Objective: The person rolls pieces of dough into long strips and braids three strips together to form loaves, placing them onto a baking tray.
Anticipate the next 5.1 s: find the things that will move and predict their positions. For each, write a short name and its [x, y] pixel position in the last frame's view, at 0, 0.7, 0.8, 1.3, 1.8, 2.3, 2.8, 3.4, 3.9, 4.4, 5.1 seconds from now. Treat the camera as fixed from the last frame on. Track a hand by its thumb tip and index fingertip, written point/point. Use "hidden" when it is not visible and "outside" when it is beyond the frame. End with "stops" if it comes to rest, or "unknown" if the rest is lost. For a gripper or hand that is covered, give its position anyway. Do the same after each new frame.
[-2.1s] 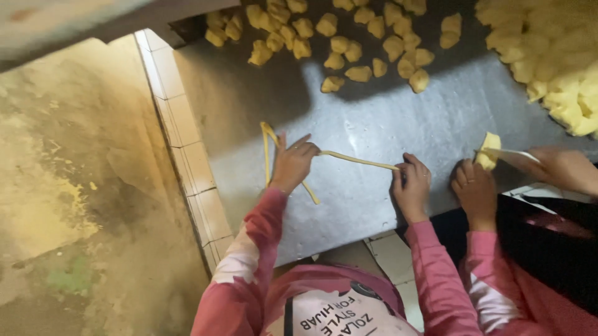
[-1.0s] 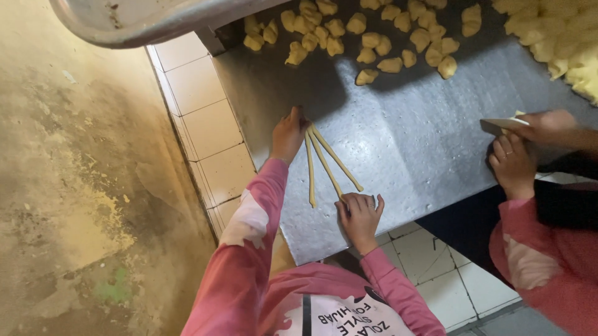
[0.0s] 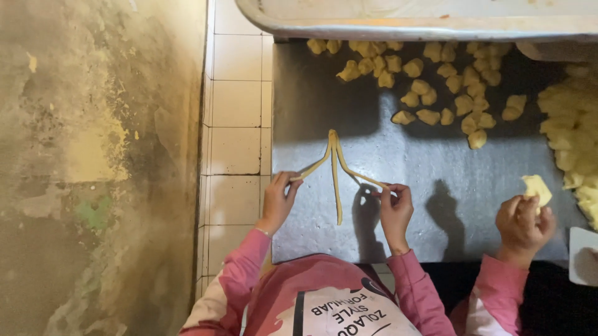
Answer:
three-strand dough braid: [335, 166] [332, 148] [334, 148] [332, 149] [335, 150] [333, 150] [331, 150] [331, 152] stops
left hand: [301, 180]/[299, 179] [324, 143]/[322, 134] [322, 146]/[320, 139] [324, 175]/[327, 166] [362, 196]/[361, 188] [295, 168]/[289, 160] [333, 164]/[331, 160] [332, 190]/[333, 178] [320, 167]/[317, 163] [348, 199]/[349, 190] [327, 169]/[328, 168]
right hand: [383, 189]/[386, 190] [334, 205]/[321, 200] [341, 216]/[330, 211] [367, 167]/[367, 165] [369, 146]/[376, 143] [333, 162]/[338, 157] [340, 182]/[340, 171] [348, 167]/[357, 159] [338, 193]/[341, 181] [377, 164]/[374, 163] [334, 196]/[332, 185]

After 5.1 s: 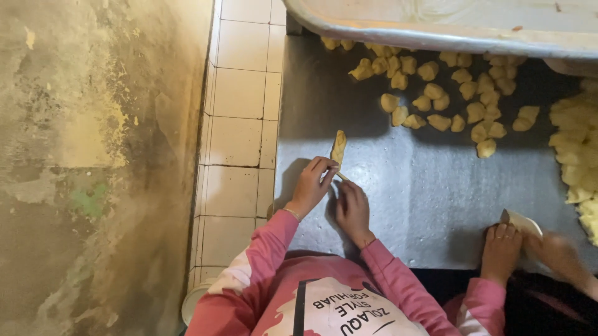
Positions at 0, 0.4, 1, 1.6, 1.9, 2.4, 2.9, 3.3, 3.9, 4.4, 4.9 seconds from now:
left hand: [335, 169]/[336, 167] [345, 193]/[347, 191] [314, 177]/[313, 177] [340, 189]/[341, 187] [346, 207]/[345, 196] [320, 184]/[318, 178] [338, 187]/[338, 187] [338, 199]/[341, 198] [328, 188]/[327, 188] [337, 200]/[341, 190] [333, 205]/[337, 195]
right hand: [339, 196]/[338, 184] [371, 172]/[370, 173] [334, 192]/[333, 187] [347, 192]/[351, 188] [357, 179]/[355, 179] [336, 192]/[335, 189] [343, 202]/[343, 195] [346, 187]/[347, 187] [348, 205]/[336, 189] [349, 202]/[346, 197] [342, 195]/[339, 193]

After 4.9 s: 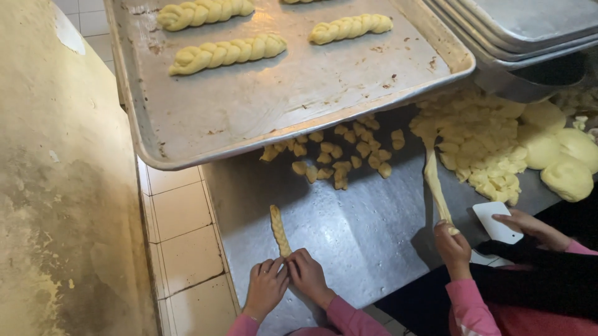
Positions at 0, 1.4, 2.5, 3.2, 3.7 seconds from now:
left hand: [289, 274]/[289, 263] [285, 273]/[286, 265] [276, 270]/[280, 261] [261, 245]/[267, 240] [271, 220]/[268, 212]
right hand: [292, 261]/[289, 260] [286, 258]/[285, 259] [301, 275]/[299, 264] [292, 283]/[277, 269] [276, 251]/[282, 243]

